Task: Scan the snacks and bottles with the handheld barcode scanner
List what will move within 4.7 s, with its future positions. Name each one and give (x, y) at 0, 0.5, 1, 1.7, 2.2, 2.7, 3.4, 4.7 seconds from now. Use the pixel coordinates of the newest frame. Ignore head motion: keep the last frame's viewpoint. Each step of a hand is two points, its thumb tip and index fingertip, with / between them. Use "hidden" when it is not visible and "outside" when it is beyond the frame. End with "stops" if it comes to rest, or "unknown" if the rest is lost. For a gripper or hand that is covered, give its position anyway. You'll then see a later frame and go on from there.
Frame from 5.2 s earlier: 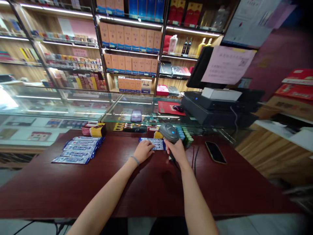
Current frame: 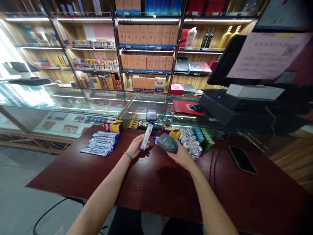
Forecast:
gray handheld barcode scanner: (167, 143) (169, 141) (162, 145) (162, 145) (171, 139) (189, 134) (187, 135) (169, 142)
blue and white snack stick: (146, 136) (139, 129) (110, 135) (103, 136) (103, 136) hidden hidden hidden
blue and white snack stick: hidden hidden hidden hidden hidden (170, 143) (158, 131) (135, 128)
left hand: (146, 136)/(147, 135) (140, 130)/(139, 125) (105, 138)/(109, 134) (101, 143)/(106, 139) (131, 140)/(134, 134) (165, 145)/(169, 141) (156, 134)/(158, 131) (133, 134)/(135, 127)
right hand: (167, 152)/(166, 141) (166, 149)/(168, 139) (160, 153)/(161, 141) (159, 152)/(161, 141) (167, 146)/(169, 141) (182, 140)/(185, 141) (180, 140)/(184, 137) (165, 150)/(167, 140)

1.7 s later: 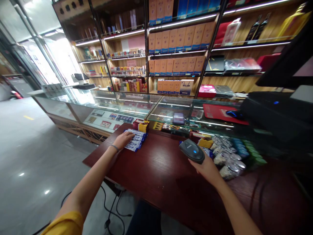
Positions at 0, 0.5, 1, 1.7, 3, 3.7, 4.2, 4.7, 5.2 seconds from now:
gray handheld barcode scanner: (192, 151) (205, 147) (229, 145) (227, 145) (200, 149) (181, 154) (187, 152) (211, 146) (231, 145)
blue and white snack stick: hidden hidden (200, 151) (187, 136) (164, 130) (132, 140) (134, 139) hidden hidden
left hand: (132, 139)/(136, 136) (158, 140)/(161, 135) (194, 152)/(198, 148) (185, 138)/(186, 136) (161, 135)/(164, 129) (128, 141)/(134, 139) (134, 142)/(137, 138) (172, 144)/(176, 139) (194, 152)/(199, 147)
right hand: (189, 158)/(190, 147) (199, 154)/(201, 148) (219, 150)/(222, 152) (217, 150)/(220, 147) (196, 157)/(198, 147) (180, 164)/(181, 151) (185, 160)/(186, 148) (205, 151)/(206, 146) (221, 149)/(225, 153)

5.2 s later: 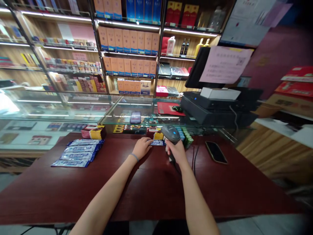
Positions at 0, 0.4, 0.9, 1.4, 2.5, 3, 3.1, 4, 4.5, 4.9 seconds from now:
gray handheld barcode scanner: (171, 134) (170, 134) (155, 141) (152, 145) (137, 152) (138, 152) (138, 151) (163, 136) (168, 135) (167, 135)
blue and white snack stick: (156, 144) (153, 143) (130, 142) (128, 141) (76, 156) (78, 156) (78, 156) hidden hidden hidden
blue and white snack stick: hidden hidden (141, 144) (141, 144) (141, 144) (141, 144) (141, 144) (141, 144) (153, 142) (149, 142)
left hand: (151, 146)/(154, 141) (150, 145)/(152, 144) (130, 141)/(132, 140) (129, 141)/(131, 140) (67, 163)/(76, 157) (68, 165)/(77, 157) (69, 164)/(78, 157) (142, 143)/(145, 138) (147, 145)/(150, 140) (143, 142)/(145, 142)
right hand: (165, 139)/(168, 142) (164, 140)/(168, 143) (153, 149)/(155, 139) (150, 152)/(150, 142) (135, 162)/(136, 151) (136, 161)/(137, 150) (137, 161)/(137, 150) (157, 143)/(159, 142) (162, 141)/(165, 143) (161, 141)/(164, 144)

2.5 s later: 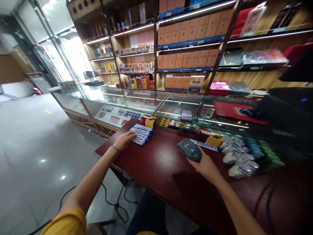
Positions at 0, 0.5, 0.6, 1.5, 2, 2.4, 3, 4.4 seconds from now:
gray handheld barcode scanner: (190, 149) (190, 150) (191, 149) (230, 143) (239, 143) (236, 143) (210, 147) (201, 148)
blue and white snack stick: (204, 145) (204, 145) (204, 145) (204, 145) (216, 145) (210, 143) (189, 131) (140, 133)
left hand: (133, 138)/(138, 136) (133, 140)/(138, 136) (134, 140)/(138, 136) (193, 142)/(197, 139) (197, 146)/(201, 142) (193, 142)/(196, 143) (181, 136)/(183, 135) (136, 135)/(139, 133)
right hand: (187, 158)/(187, 148) (188, 158)/(188, 148) (189, 157)/(189, 147) (219, 148)/(221, 148) (228, 147)/(231, 152) (225, 148)/(229, 152) (207, 156)/(208, 144) (197, 155)/(199, 149)

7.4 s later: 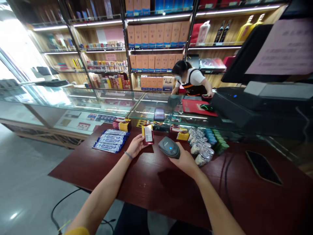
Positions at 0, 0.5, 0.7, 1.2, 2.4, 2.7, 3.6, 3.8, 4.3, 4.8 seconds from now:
gray handheld barcode scanner: (169, 148) (165, 150) (164, 150) (167, 148) (170, 148) (175, 143) (209, 135) (209, 135) (199, 136) (168, 147)
red and yellow snack packet: (148, 134) (139, 132) (138, 132) (136, 126) (122, 121) stops
red and yellow snack packet: hidden hidden hidden (181, 131) (181, 131) (181, 131) (181, 131) (181, 132) (160, 131) (143, 132)
left hand: (145, 138)/(146, 136) (143, 135)/(142, 131) (142, 134)/(143, 130) (136, 130)/(134, 129) (121, 126)/(124, 122) (123, 126)/(124, 119) (183, 139)/(186, 132) (182, 138)/(186, 135) (159, 133)/(156, 130) (144, 135)/(141, 133)
right hand: (170, 157)/(171, 147) (165, 160)/(165, 149) (164, 161)/(164, 148) (166, 157)/(167, 151) (168, 155)/(169, 150) (172, 151)/(173, 145) (200, 139)/(202, 149) (199, 139)/(202, 149) (190, 141)/(193, 147) (167, 156)/(168, 147)

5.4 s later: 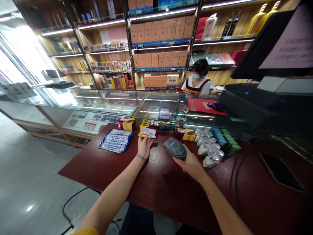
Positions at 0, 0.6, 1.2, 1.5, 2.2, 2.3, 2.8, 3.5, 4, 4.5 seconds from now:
gray handheld barcode scanner: (175, 148) (179, 146) (179, 146) (180, 147) (210, 136) (216, 136) (228, 137) (207, 137) (177, 148) (178, 146)
red and yellow snack packet: (147, 133) (132, 117) (128, 120) stops
red and yellow snack packet: (186, 132) (186, 132) (186, 132) (186, 132) (186, 132) (186, 132) (188, 133) (159, 132) (152, 131) (153, 131)
left hand: (148, 134)/(145, 134) (130, 122)/(131, 120) (128, 125)/(131, 122) (128, 126)/(132, 121) (160, 136)/(164, 130) (169, 138)/(174, 132) (191, 139)/(196, 135) (158, 133)/(154, 132) (150, 133)/(148, 133) (152, 133)/(149, 133)
right hand: (174, 158)/(174, 148) (177, 155)/(178, 144) (176, 153)/(177, 146) (177, 153)/(178, 146) (200, 141)/(203, 147) (205, 140)/(207, 147) (215, 139)/(219, 147) (199, 142)/(201, 143) (177, 158)/(175, 148) (177, 156)/(177, 147)

